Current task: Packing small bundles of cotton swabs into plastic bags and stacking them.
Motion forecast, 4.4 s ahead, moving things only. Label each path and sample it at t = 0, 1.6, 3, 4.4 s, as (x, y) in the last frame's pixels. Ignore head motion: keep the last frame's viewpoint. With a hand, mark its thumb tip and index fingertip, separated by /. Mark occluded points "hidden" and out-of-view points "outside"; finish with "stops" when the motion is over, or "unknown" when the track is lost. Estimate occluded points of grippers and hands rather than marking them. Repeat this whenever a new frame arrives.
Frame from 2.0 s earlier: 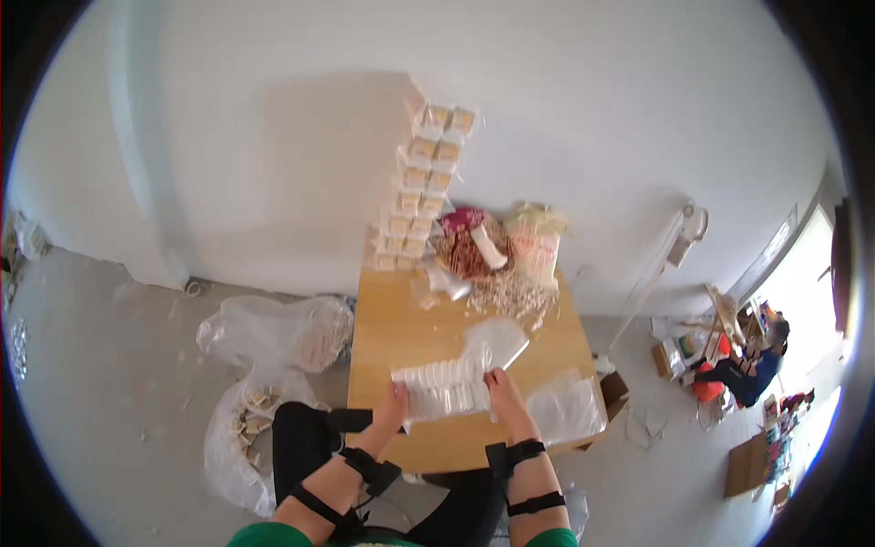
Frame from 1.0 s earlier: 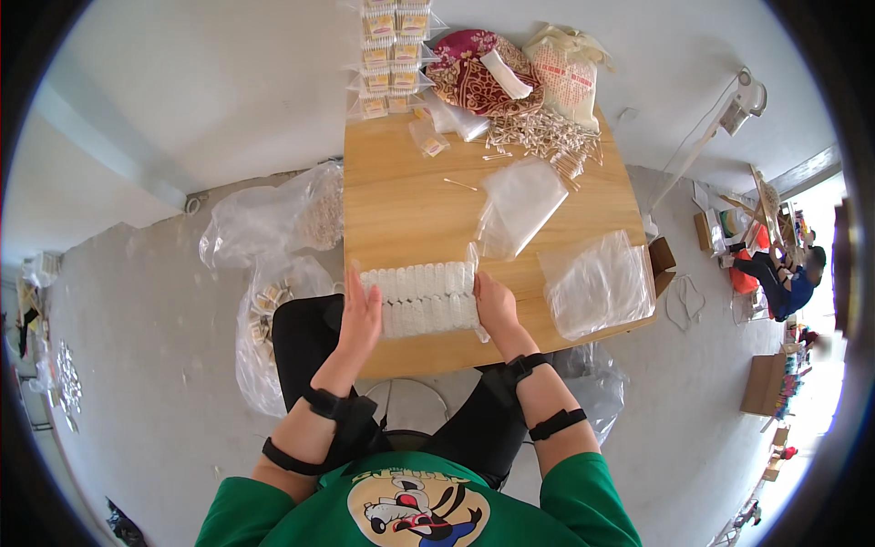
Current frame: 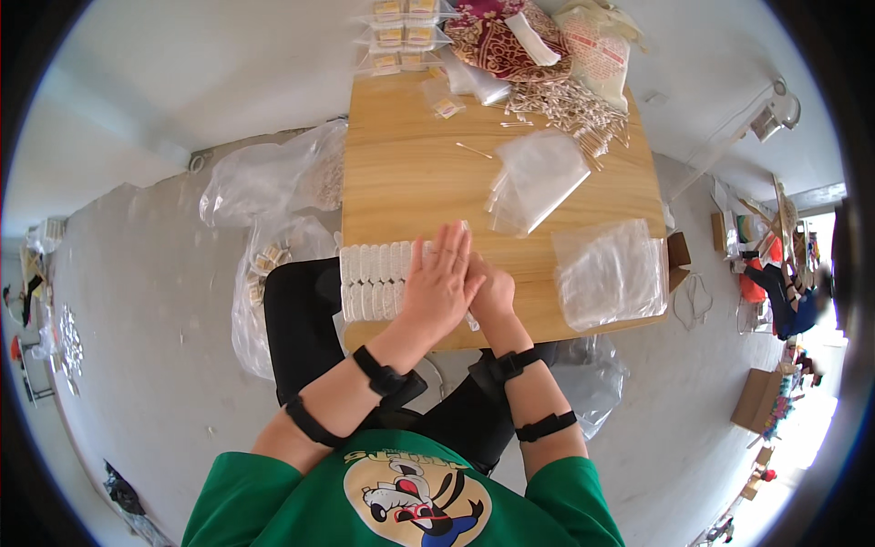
left hand: (471, 279)/(458, 236) (417, 268)/(411, 232) (332, 255)/(350, 242) (451, 265)/(430, 222)
right hand: (462, 264)/(469, 269) (456, 260)/(466, 266) (477, 246)/(456, 231) (462, 247)/(453, 233)

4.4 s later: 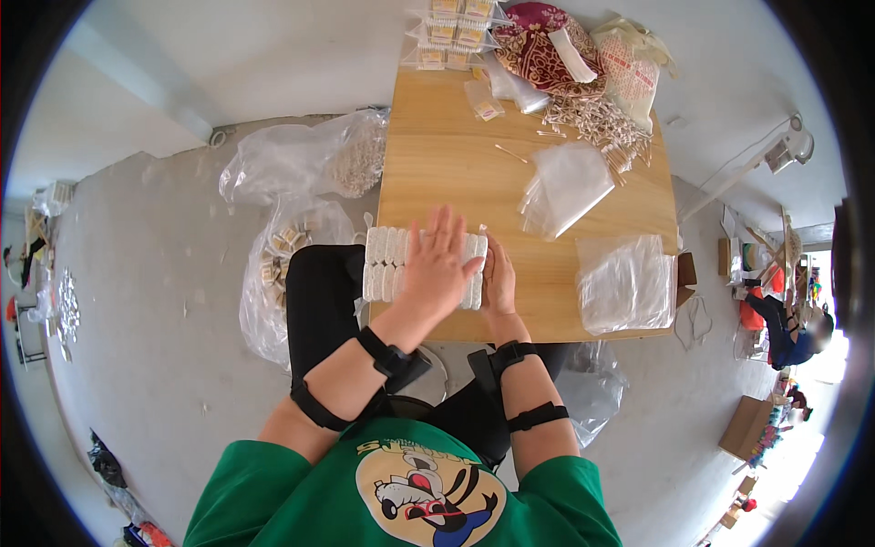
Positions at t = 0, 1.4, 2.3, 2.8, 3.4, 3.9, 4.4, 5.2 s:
left hand: (483, 258)/(467, 215) (364, 237)/(362, 226) (392, 243)/(378, 209) (409, 243)/(395, 209) unknown

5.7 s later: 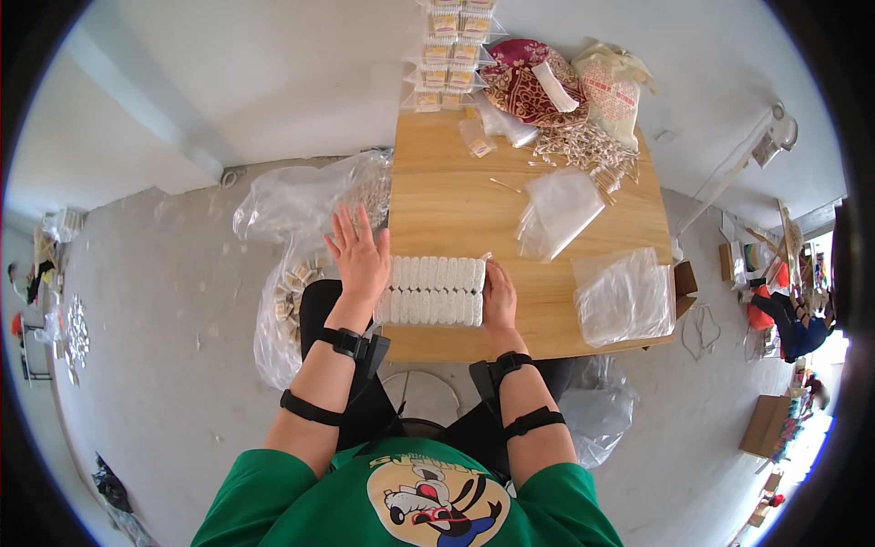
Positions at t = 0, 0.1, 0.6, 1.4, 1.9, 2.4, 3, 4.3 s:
large clear bag filled with cotton swab packs: (427, 290) (427, 290) (431, 296) (434, 307) (431, 306) (433, 304) (450, 304) (450, 332)
left hand: (377, 229)/(367, 214) (386, 240)/(384, 224) (404, 283)/(405, 269) (399, 289)/(403, 274) (396, 285)/(367, 252) (383, 273)/(373, 263) (398, 277)/(390, 265) (426, 294)/(420, 296)

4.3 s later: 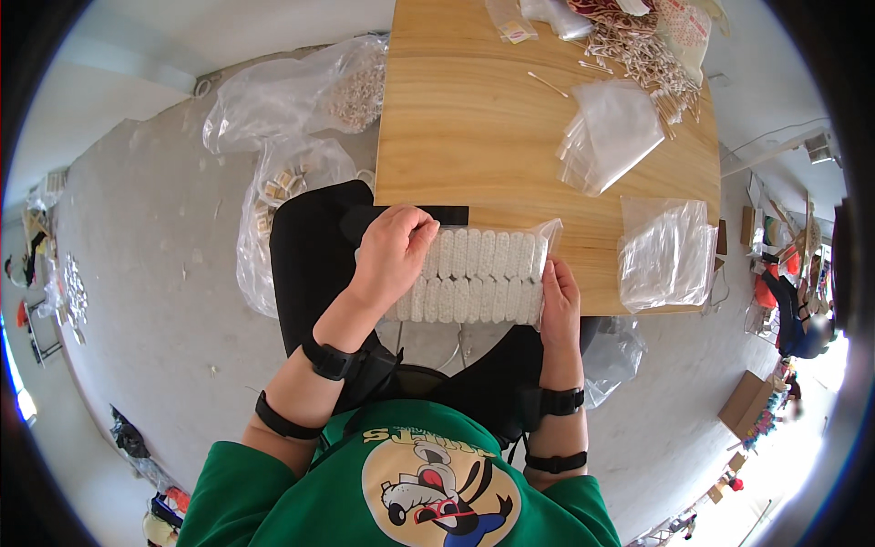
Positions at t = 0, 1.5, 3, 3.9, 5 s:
left hand: (433, 226)/(425, 228) (461, 279)/(470, 231) (525, 237)/(514, 221) (514, 249)/(518, 233) (518, 247)/(522, 227)
right hand: (548, 262)/(534, 254) (540, 253)/(531, 255) (560, 239)/(555, 230) (525, 243)/(527, 240) (532, 259)/(530, 238)

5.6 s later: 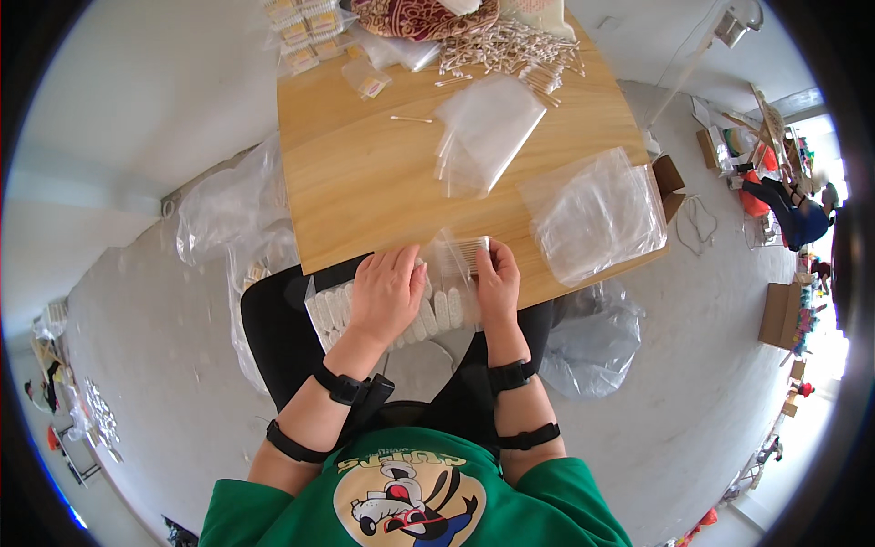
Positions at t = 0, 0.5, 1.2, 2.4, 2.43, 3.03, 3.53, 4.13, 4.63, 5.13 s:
small cotton swab pack with yellow label: (468, 257) (483, 294) (369, 374) (381, 372) (381, 373) (372, 380) (376, 377) (400, 376) (388, 421) (391, 420)
left hand: (422, 267)/(417, 247) (451, 326)/(441, 282) (353, 398)/(329, 368) (392, 372)/(387, 373) (392, 373)/(386, 374) (384, 386)/(378, 389) (387, 393)/(379, 393) (367, 403)/(313, 389) (392, 452)/(351, 471) (386, 451)/(343, 472)
right hand: (473, 251)/(474, 241) (483, 306)/(503, 288) (432, 404)/(441, 377) (403, 389)/(396, 396) (403, 388)/(396, 396) (402, 393)/(393, 405) (417, 382)/(422, 375) (457, 355)/(454, 338) (420, 377)/(413, 358) (421, 379)/(418, 371)

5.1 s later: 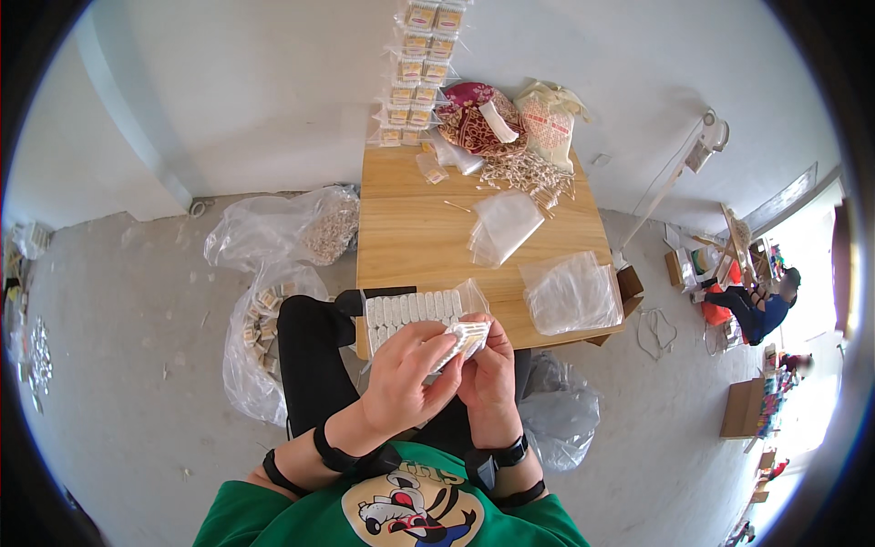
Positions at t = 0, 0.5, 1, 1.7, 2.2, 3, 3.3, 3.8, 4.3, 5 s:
small cotton swab pack with yellow label: (459, 342) (461, 340) (455, 340) (456, 339) (449, 334) (423, 327) (423, 327) (431, 329) (449, 340) (455, 345)
left hand: (458, 356)/(452, 336) (451, 352)/(445, 329) (446, 351)/(436, 331) (449, 352)/(437, 331) (431, 343)/(414, 316) (400, 319)/(404, 296) (398, 317)/(400, 291) (413, 328)/(395, 299) (437, 352)/(409, 316) (436, 357)/(421, 333)
right hand: (469, 335)/(473, 323) (473, 337)/(478, 319) (478, 336)/(485, 326) (488, 336)/(484, 323) (485, 338)/(485, 321) (452, 336)/(460, 323) (457, 333)/(463, 325) (474, 337)/(479, 332) (489, 340)/(492, 332) (499, 345)/(499, 335)

